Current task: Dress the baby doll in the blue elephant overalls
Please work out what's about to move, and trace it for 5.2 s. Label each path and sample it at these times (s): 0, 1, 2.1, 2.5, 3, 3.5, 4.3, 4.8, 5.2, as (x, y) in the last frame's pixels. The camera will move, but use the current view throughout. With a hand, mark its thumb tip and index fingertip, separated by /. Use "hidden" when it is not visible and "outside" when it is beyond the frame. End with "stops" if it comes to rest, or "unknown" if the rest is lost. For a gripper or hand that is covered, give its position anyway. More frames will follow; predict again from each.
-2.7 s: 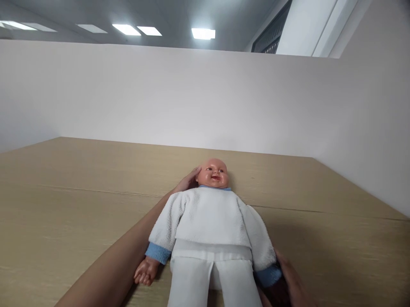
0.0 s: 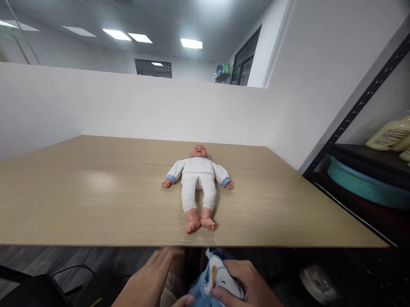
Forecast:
blue elephant overalls: hidden (215, 169) (205, 165) (206, 163) (208, 163) (208, 168) (201, 209) (199, 202) (195, 213)
left hand: (190, 301)/(193, 251) (201, 155)/(205, 154) (199, 148)/(201, 150) (199, 149)/(200, 151) (196, 162)/(198, 163) (196, 173)/(193, 174) (193, 204)/(196, 203) (188, 200)/(189, 200) (184, 222)/(187, 217)

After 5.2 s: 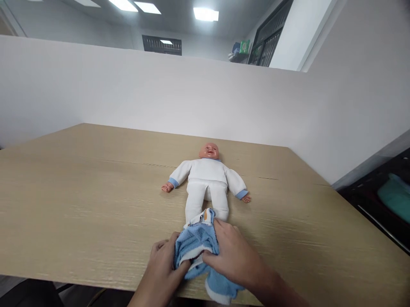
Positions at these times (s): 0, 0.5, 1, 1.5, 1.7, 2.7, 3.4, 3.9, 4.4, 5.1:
blue elephant overalls: (202, 247) (200, 247) (208, 223) (214, 233) (216, 234) (220, 227) (222, 225) (222, 220) (220, 223) (223, 247)
left hand: (186, 258)/(191, 247) (187, 257)/(186, 231) (190, 219)/(192, 204) (190, 220)/(191, 201) (210, 222)/(213, 204) (210, 230)/(220, 221) (209, 231)/(220, 224) (209, 234)/(223, 224) unknown
right hand: (207, 250)/(203, 237) (209, 256)/(202, 238) (212, 234)/(208, 211) (226, 230)/(227, 220) (232, 229)/(229, 214) (237, 229)/(224, 223) (239, 218)/(225, 217) unknown

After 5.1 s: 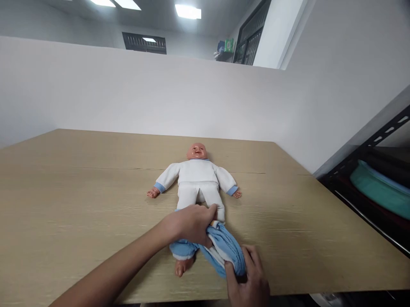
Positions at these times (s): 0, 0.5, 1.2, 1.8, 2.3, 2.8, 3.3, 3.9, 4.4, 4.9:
blue elephant overalls: (215, 245) (213, 245) (206, 227) (201, 219) (197, 212) (197, 206) stops
left hand: (211, 249)/(215, 220) (211, 249)/(213, 219) (205, 238)/(204, 224) (192, 211)/(184, 201) (186, 198)/(186, 191) (186, 183)/(183, 183) (178, 183)/(181, 184) (179, 183)/(178, 187) (179, 183)/(183, 182) (178, 187)/(177, 192)
right hand: (231, 258)/(233, 248) (226, 254)/(226, 238) (227, 235)/(224, 225) (215, 197)/(216, 197) (211, 195)/(213, 192) (214, 180)/(213, 182) (215, 185)/(213, 188) (215, 182)/(212, 185) (218, 184)/(212, 181) (218, 188)/(209, 190)

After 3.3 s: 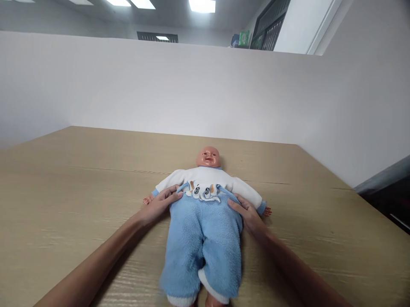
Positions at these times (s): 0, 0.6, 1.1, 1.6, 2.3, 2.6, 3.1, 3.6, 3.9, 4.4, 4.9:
blue elephant overalls: (204, 229) (204, 225) (204, 228) (203, 224) (201, 224) (202, 222) (204, 219) (203, 221) stops
left hand: (184, 194)/(187, 194) (185, 194)/(184, 197) (185, 194)/(191, 192) (184, 198)/(183, 203) (180, 186)/(185, 183) (183, 193)/(186, 191) (185, 189)/(191, 187) (182, 187)/(186, 181) (183, 184)/(189, 180) (182, 183)/(184, 187) (178, 183)/(180, 182)
right hand: (229, 200)/(226, 202) (229, 194)/(224, 196) (233, 198)/(225, 193) (232, 202)/(221, 203) (235, 193)/(234, 195) (231, 199)/(231, 204) (232, 191)/(229, 184) (233, 189)/(229, 183) (234, 189)/(229, 184) (235, 193)/(235, 198) (218, 164)/(221, 170)

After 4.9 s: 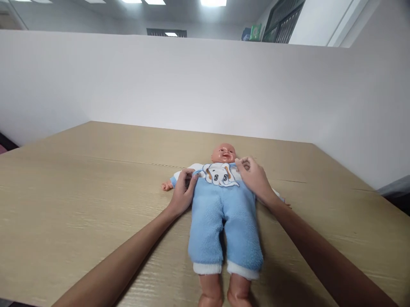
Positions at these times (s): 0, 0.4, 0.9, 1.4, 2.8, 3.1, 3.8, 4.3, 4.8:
left hand: (197, 176)/(198, 175) (198, 179)/(199, 176) (197, 184)/(198, 181) (189, 174)/(188, 174) unknown
right hand: (236, 159)/(238, 165) (195, 175)/(186, 174) (207, 163)/(195, 158) (202, 169)/(193, 166) (227, 171)/(230, 170) (227, 171)/(230, 170) (232, 167)/(237, 170) (266, 200)/(271, 188) (270, 185)/(273, 177)

